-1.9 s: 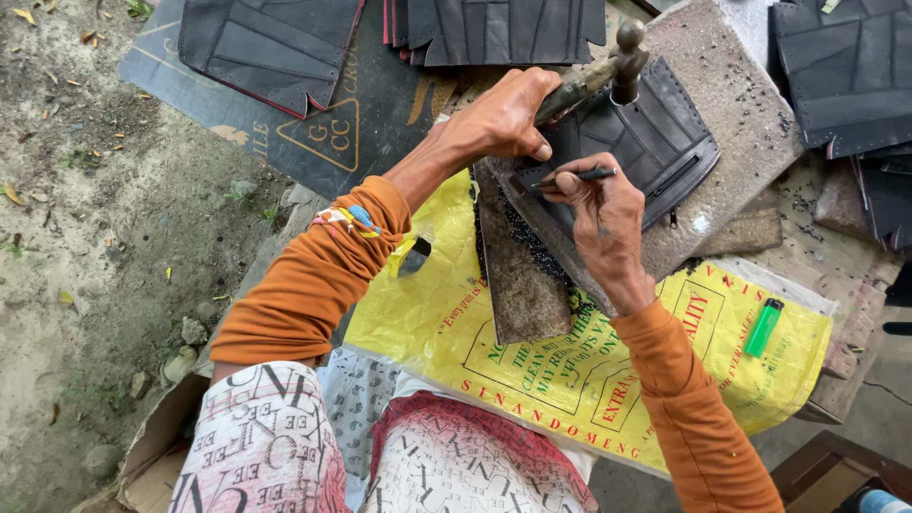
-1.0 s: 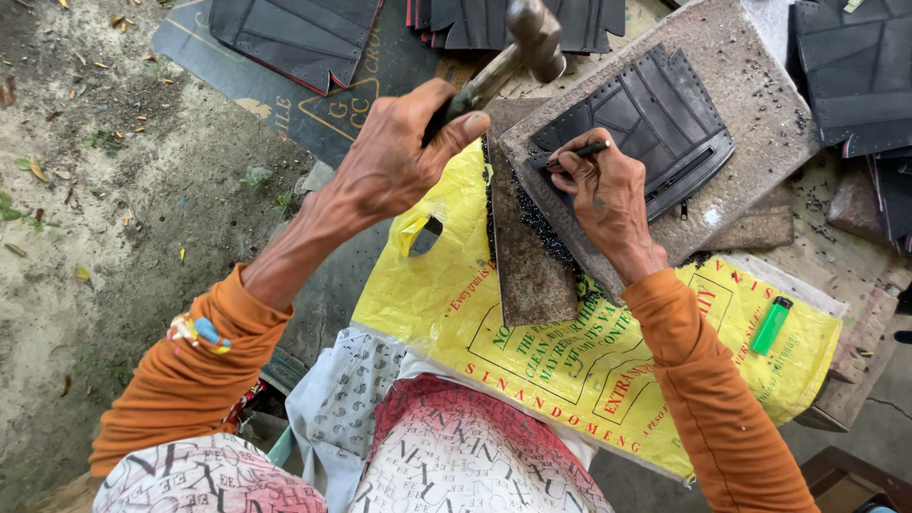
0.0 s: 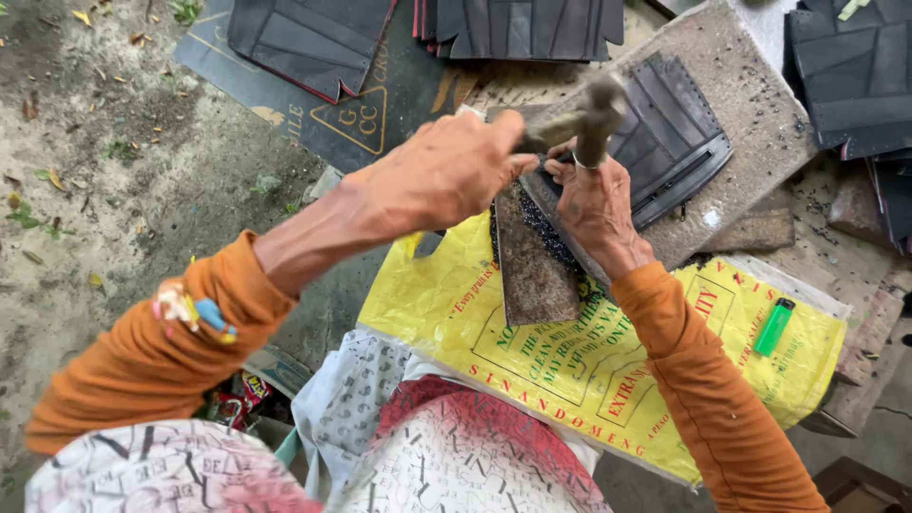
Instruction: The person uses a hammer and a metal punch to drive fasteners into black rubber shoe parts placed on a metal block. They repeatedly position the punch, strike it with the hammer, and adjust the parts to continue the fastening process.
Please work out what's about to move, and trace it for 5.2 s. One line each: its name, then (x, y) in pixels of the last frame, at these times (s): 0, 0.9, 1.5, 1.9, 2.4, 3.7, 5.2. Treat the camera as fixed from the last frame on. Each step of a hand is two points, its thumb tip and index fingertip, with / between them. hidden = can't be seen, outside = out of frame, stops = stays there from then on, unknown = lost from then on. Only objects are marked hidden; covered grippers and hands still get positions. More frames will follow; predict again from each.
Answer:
ball-peen hammer with wooden handle: (542, 133) (538, 128) (545, 143) (512, 156) (509, 140) (518, 149) (573, 137)
dark metal punch: (564, 162) (571, 157) (585, 156) (594, 156) (592, 165) stops
left hand: (557, 150)/(516, 125) (528, 162)/(494, 143) (531, 172)/(491, 160) (501, 178)/(473, 168) (508, 161)/(474, 157) (506, 178)/(469, 172) (554, 177)/(519, 161)
right hand: (552, 159)/(555, 154) (562, 157)/(561, 162) (560, 162)/(564, 155) (585, 150)/(586, 158) (580, 164)/(579, 171) (571, 166)/(582, 167) (582, 164)/(584, 171)

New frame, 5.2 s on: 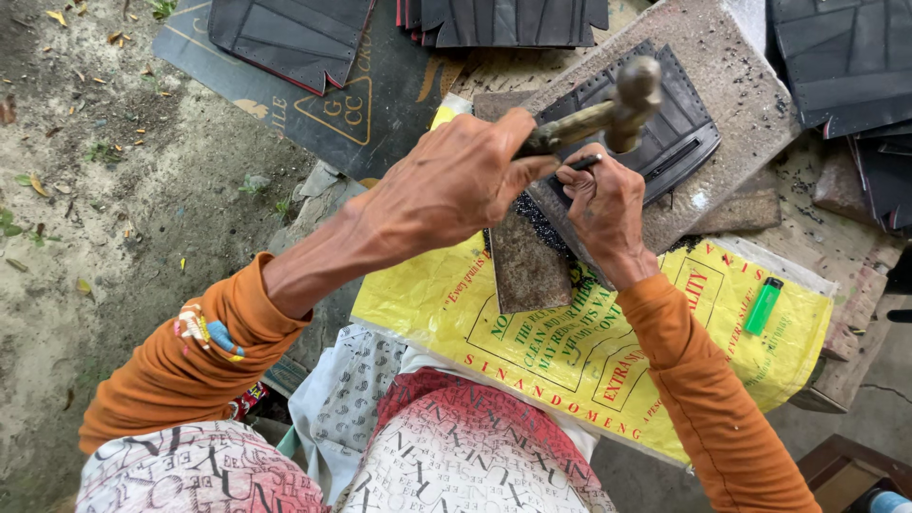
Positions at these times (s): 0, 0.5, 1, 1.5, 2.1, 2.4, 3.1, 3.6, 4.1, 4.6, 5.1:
ball-peen hammer with wooden handle: (559, 133) (593, 78) (497, 136) (499, 137) (497, 134) (555, 66) (505, 147) (505, 143) (545, 94) (513, 136) (506, 149)
dark metal punch: (580, 164) (576, 160) (571, 147) (581, 155) (572, 157) (565, 156) (593, 153) (582, 165) (572, 164) (573, 161) (602, 159)
left hand: (541, 172)/(506, 157) (611, 101)/(579, 94) (495, 158)/(460, 151) (494, 162)/(462, 153) (494, 161)/(459, 157) (558, 105)/(529, 97) (500, 172)/(468, 165) (502, 168)/(469, 162) (542, 131)/(515, 125) (510, 164)/(470, 157) (502, 173)/(472, 163)
right hand: (570, 160)/(573, 166) (572, 162)/(571, 155) (555, 146)/(560, 152) (572, 152)/(568, 160) (565, 151)/(564, 159) (554, 151)/(560, 161) (582, 145)/(581, 160) (573, 161)/(572, 167) (552, 165)/(566, 171) (557, 167)/(568, 167) (593, 150)/(589, 160)

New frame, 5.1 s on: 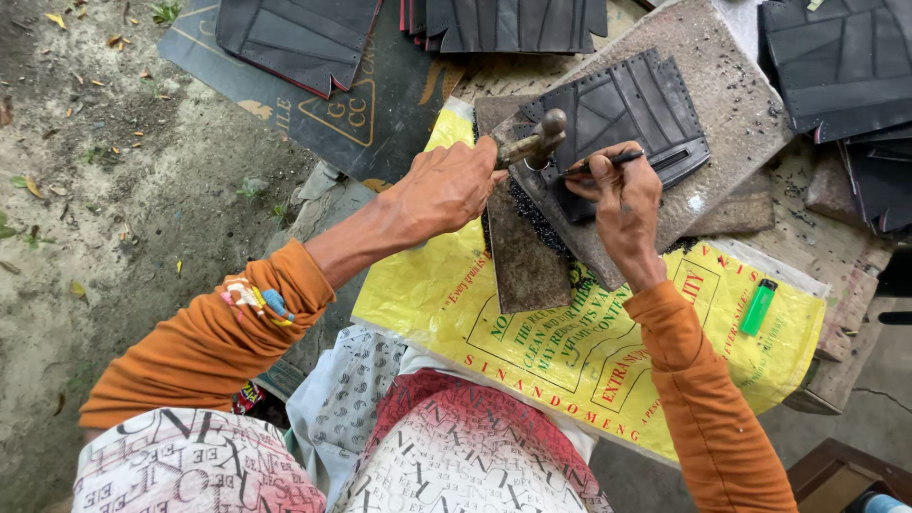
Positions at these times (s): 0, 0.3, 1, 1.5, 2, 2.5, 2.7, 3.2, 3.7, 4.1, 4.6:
ball-peen hammer with wooden handle: (510, 151) (513, 152) (569, 97) (512, 157) (513, 152) (511, 151) (513, 152) (509, 150) stops
dark metal punch: (606, 162) (595, 167) (575, 163) (582, 166) (595, 173) (591, 174) (589, 175) (601, 183) stops
left hand: (507, 175)/(476, 164) (509, 177)/(476, 167) (552, 144)/(521, 137) (505, 178)/(469, 171) (509, 177)/(477, 167) (510, 176)/(477, 169) (509, 177)/(476, 170) (505, 175)/(475, 166) stops
right hand: (598, 154)/(593, 163) (585, 161)/(580, 169) (559, 164)/(572, 168) (572, 166)/(580, 168) (587, 170)/(586, 175) (583, 171)/(581, 177) (581, 169)/(583, 179) (592, 182)/(590, 189) (591, 180)/(589, 187) (590, 178)/(584, 186) (584, 178)/(586, 185)

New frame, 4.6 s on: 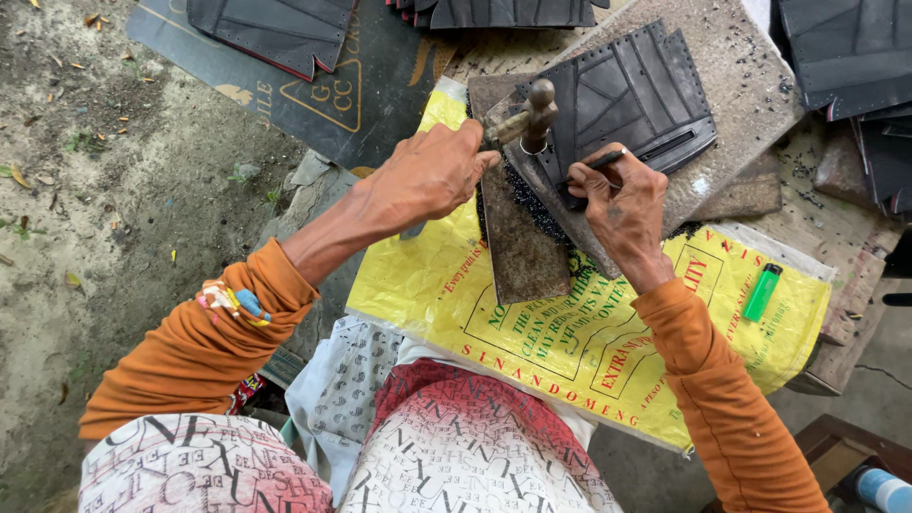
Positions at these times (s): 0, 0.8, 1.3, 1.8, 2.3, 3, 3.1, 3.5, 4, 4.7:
ball-peen hammer with wooden handle: (500, 133) (572, 139) (589, 111) (604, 98) (527, 127) (510, 137) (511, 135) (509, 135) (487, 137) (442, 243)
left hand: (495, 159)/(462, 155) (569, 170)/(527, 150) (579, 152)/(546, 132) (587, 151)/(549, 139) (524, 157)/(491, 158) (502, 163)/(472, 152) (501, 162)/(472, 152) (502, 162)/(471, 153) (485, 161)/(458, 165) (446, 264)/(436, 260)
right hand: (579, 163)/(582, 171) (568, 170)/(578, 171) (568, 172)/(580, 171) (565, 176)/(574, 167) (562, 173)/(572, 170) (580, 151)/(579, 158) (580, 152)/(579, 159) (580, 152)/(580, 161) (586, 154)/(578, 162) (593, 166)/(588, 173)

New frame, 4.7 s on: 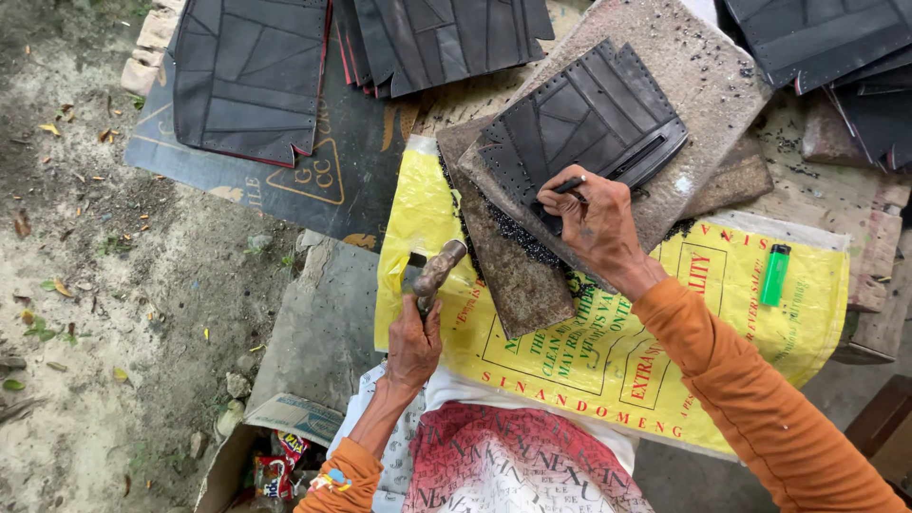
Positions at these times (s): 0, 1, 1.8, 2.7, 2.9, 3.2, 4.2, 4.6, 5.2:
ball-peen hammer with wooden handle: (428, 285) (519, 184) (451, 203) (464, 192) (464, 192) (465, 189) (475, 189) (468, 195) (472, 196)
dark metal punch: (561, 188) (541, 188) (559, 177) (564, 193) (563, 195) (550, 198) (549, 200) (566, 197) (557, 203)
left hand: (436, 305)/(425, 303) (521, 214)/(491, 204) (454, 228)/(423, 229) (463, 218)/(433, 212) (462, 218)/(431, 213) (466, 212)/(433, 208) (476, 217)/(448, 215) (468, 225)/(437, 222) (471, 224)/(439, 222)
right hand: (550, 188)/(548, 195) (537, 189)/(537, 194) (545, 173)/(559, 188) (553, 196)/(552, 201) (551, 195)/(551, 200) (538, 201)/(545, 200) (536, 203)/(548, 202) (558, 197)/(559, 204) (548, 207)/(552, 209)

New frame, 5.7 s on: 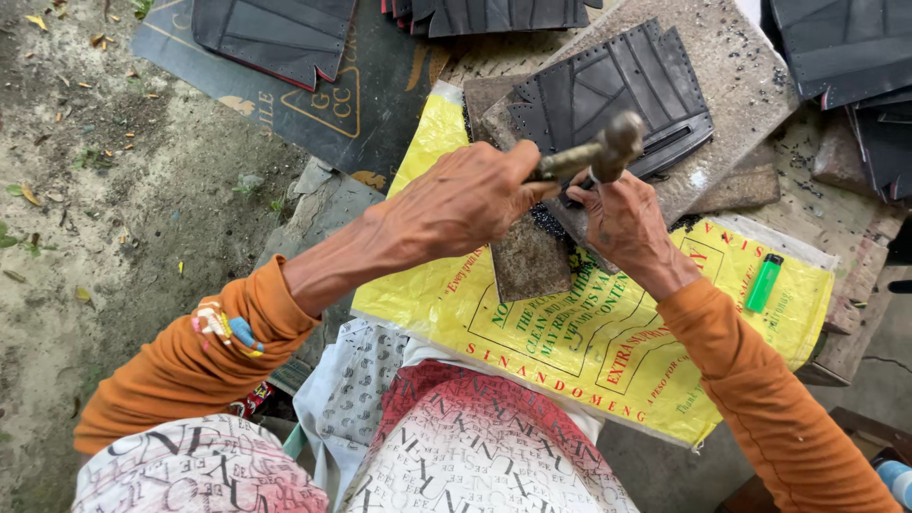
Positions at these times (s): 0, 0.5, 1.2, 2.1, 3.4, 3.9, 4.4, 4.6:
ball-peen hammer with wooden handle: (556, 165) (588, 124) (439, 196) (421, 169) stops
dark metal punch: (581, 184) (582, 182) (673, 163) hidden (614, 188) (609, 146) (619, 150) (628, 161)
black rubber patchwork panel: (613, 100) (613, 100) (613, 100) (594, 115) outside outside stops
black rubber patchwork panel: (504, 13) (504, 13) (504, 13) (504, 13) (504, 13) (504, 13) outside outside
left hand: (558, 183)/(522, 179) (577, 156)/(548, 149) (454, 215)/(440, 195) (515, 212)/(544, 150) (210, 32)/(188, 44) outside outside outside
right hand: (573, 187)/(579, 181) (577, 188)/(582, 183) (673, 149)/(655, 159) (597, 199)/(612, 171) (596, 156)/(604, 155) (596, 152)/(585, 154) (607, 152)/(598, 149) (614, 169)/(612, 163)

